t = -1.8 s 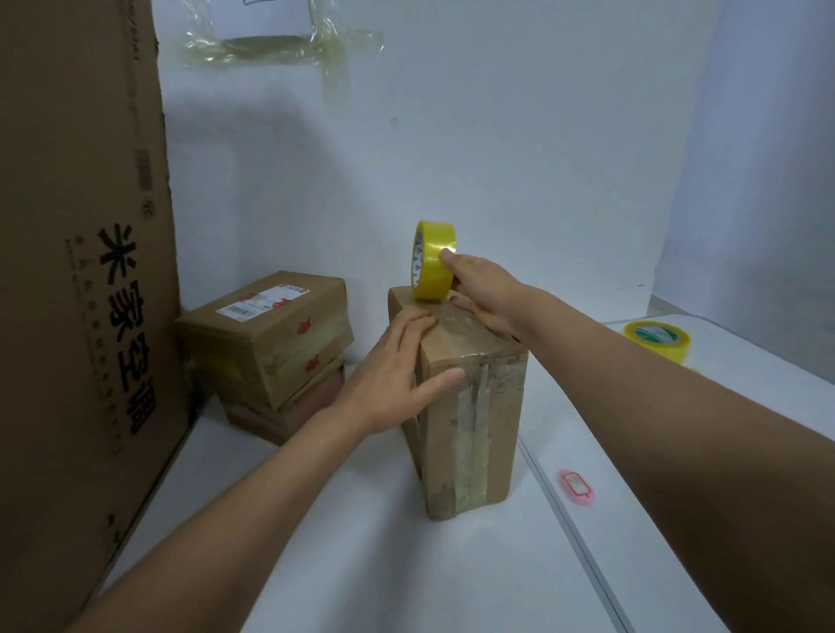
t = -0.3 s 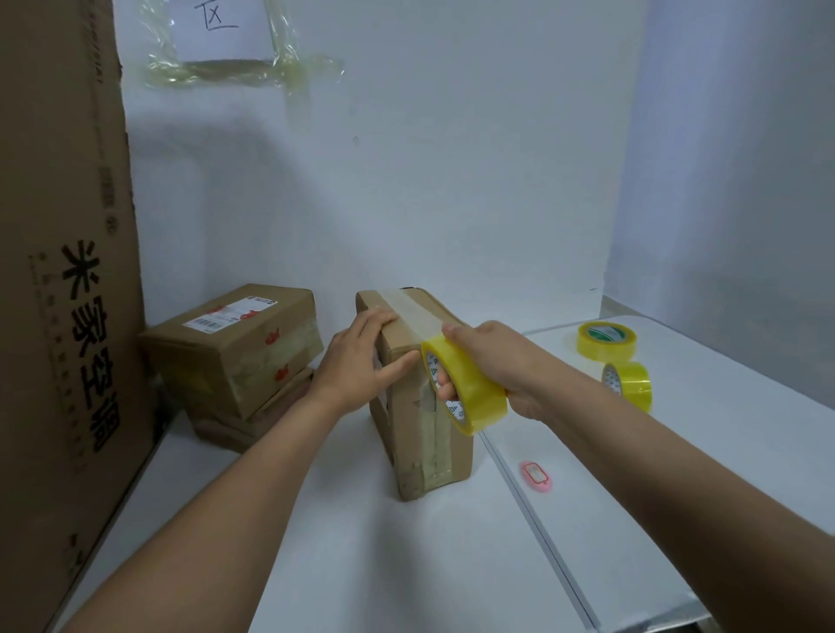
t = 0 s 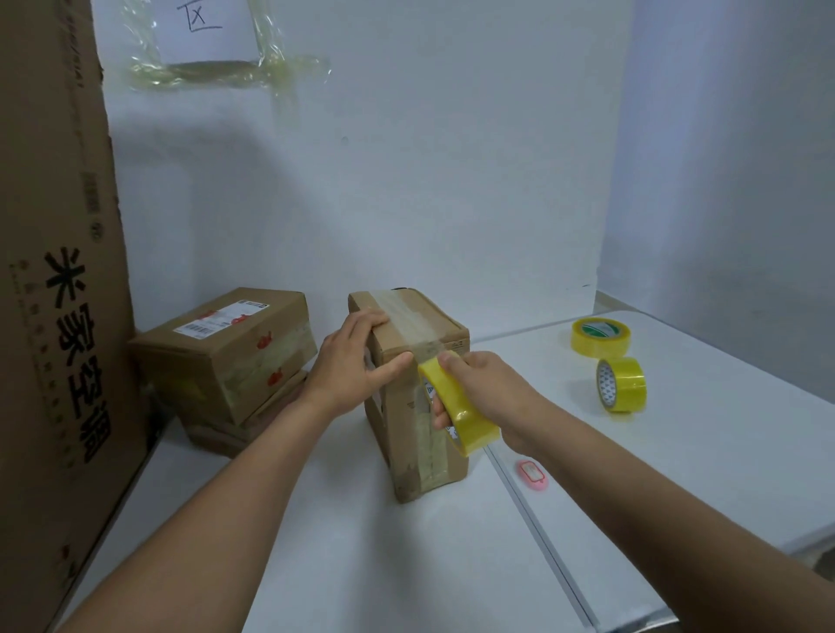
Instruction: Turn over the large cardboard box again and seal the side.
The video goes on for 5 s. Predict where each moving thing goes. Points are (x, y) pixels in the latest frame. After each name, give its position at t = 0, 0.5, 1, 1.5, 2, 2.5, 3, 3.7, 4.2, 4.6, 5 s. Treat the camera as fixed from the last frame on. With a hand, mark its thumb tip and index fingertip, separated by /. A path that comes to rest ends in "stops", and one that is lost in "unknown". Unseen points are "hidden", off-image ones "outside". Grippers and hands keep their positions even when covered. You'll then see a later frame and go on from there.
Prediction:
brown cardboard box: (411, 392) (414, 382) (409, 381) (401, 381) (403, 382) (401, 381) (403, 377) (417, 378) (412, 374) (408, 365) (408, 368)
yellow tape roll: (458, 405) (473, 404) (471, 391) (460, 408) (467, 459) (451, 439) (441, 443) (441, 443) (441, 443) (399, 439) (404, 444)
small pink cutter: (531, 472) (531, 472) (531, 472) (531, 472) (531, 472) (531, 472) (534, 479) (520, 388) (433, 317) (418, 314) (418, 311)
left hand: (407, 352)/(387, 317) (374, 307)/(379, 295) (414, 292)/(410, 295) (419, 326)/(431, 317) (431, 338)/(429, 318) (431, 343)/(428, 315) (433, 342)/(429, 314) (426, 353)/(432, 325) (412, 352)/(410, 307) (401, 392)/(397, 409) (422, 403)/(416, 404)
right hand: (441, 352)/(433, 385) (442, 341)/(439, 375) (433, 343)/(434, 374) (439, 354)/(429, 393) (445, 396)/(436, 422) (477, 386)/(461, 416) (535, 491)/(523, 484) (518, 393)/(517, 366) (419, 344)/(414, 330) (408, 339)/(412, 327) (410, 337)/(414, 324)

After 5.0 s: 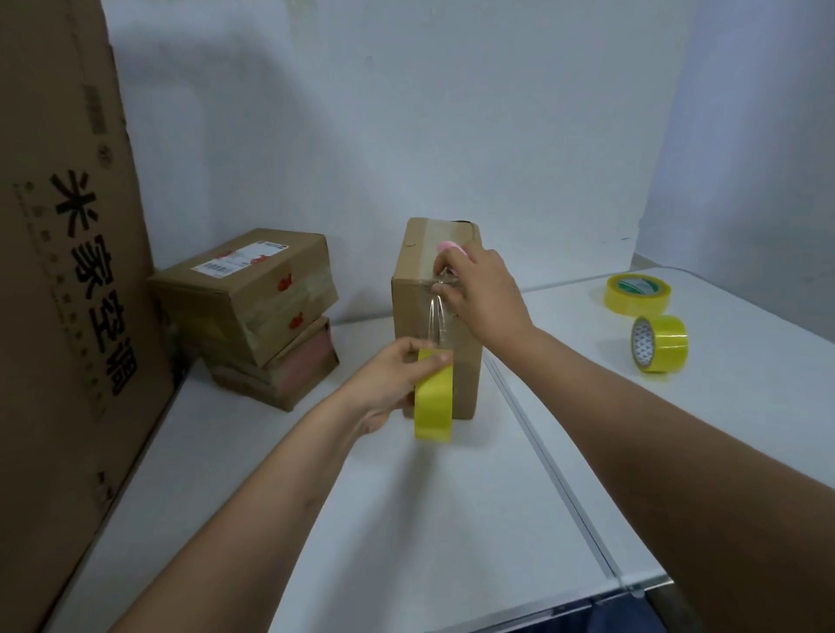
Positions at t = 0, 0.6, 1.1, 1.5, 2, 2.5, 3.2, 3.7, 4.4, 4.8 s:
yellow tape roll: (433, 394) (429, 412) (434, 413) (439, 416) (439, 410) (409, 427) (371, 412) (380, 404) stops
small pink cutter: (450, 255) (457, 246) (443, 318) (459, 318) (449, 240) (449, 255) (448, 255) (445, 258) (449, 258) (508, 285)
left hand: (449, 354)/(442, 356) (445, 359)/(444, 351) (448, 362)/(444, 365) (456, 365)/(451, 366) (452, 360)/(449, 364) (398, 390)/(401, 391) (343, 442)/(329, 443) (436, 293)/(455, 303) (382, 266)/(388, 271) (484, 282)/(426, 248)
right hand: (439, 285)/(443, 270) (462, 246)/(444, 225) (433, 320)/(434, 317) (458, 315)/(465, 322) (453, 257)/(434, 251) (438, 273)/(439, 263) (435, 273)/(436, 261) (441, 262)/(436, 267) (442, 262)/(430, 266) (541, 271)/(519, 269)

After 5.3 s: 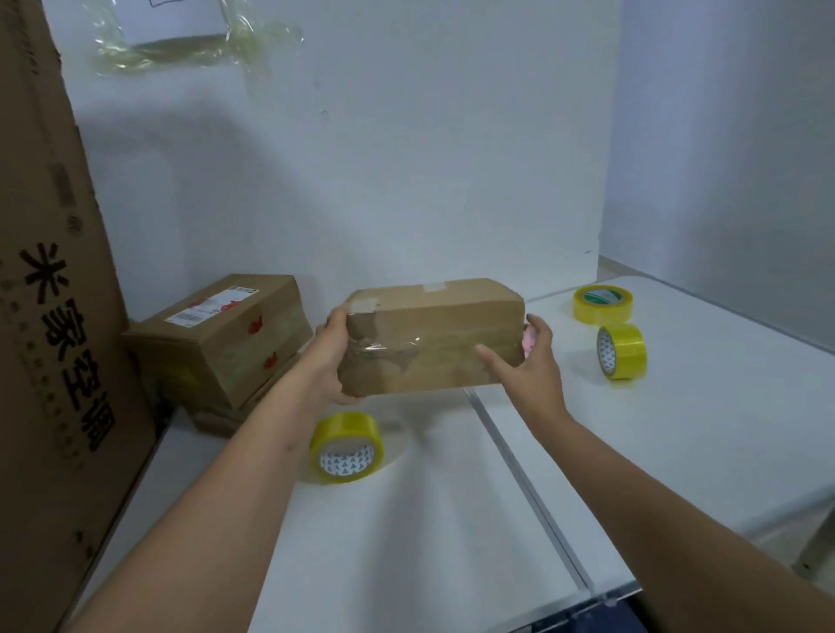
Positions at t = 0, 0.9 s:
brown cardboard box: (433, 337) (437, 363)
left hand: (352, 304)/(361, 330) (410, 378)/(419, 351)
right hand: (478, 346)/(524, 315) (532, 357)/(521, 354)

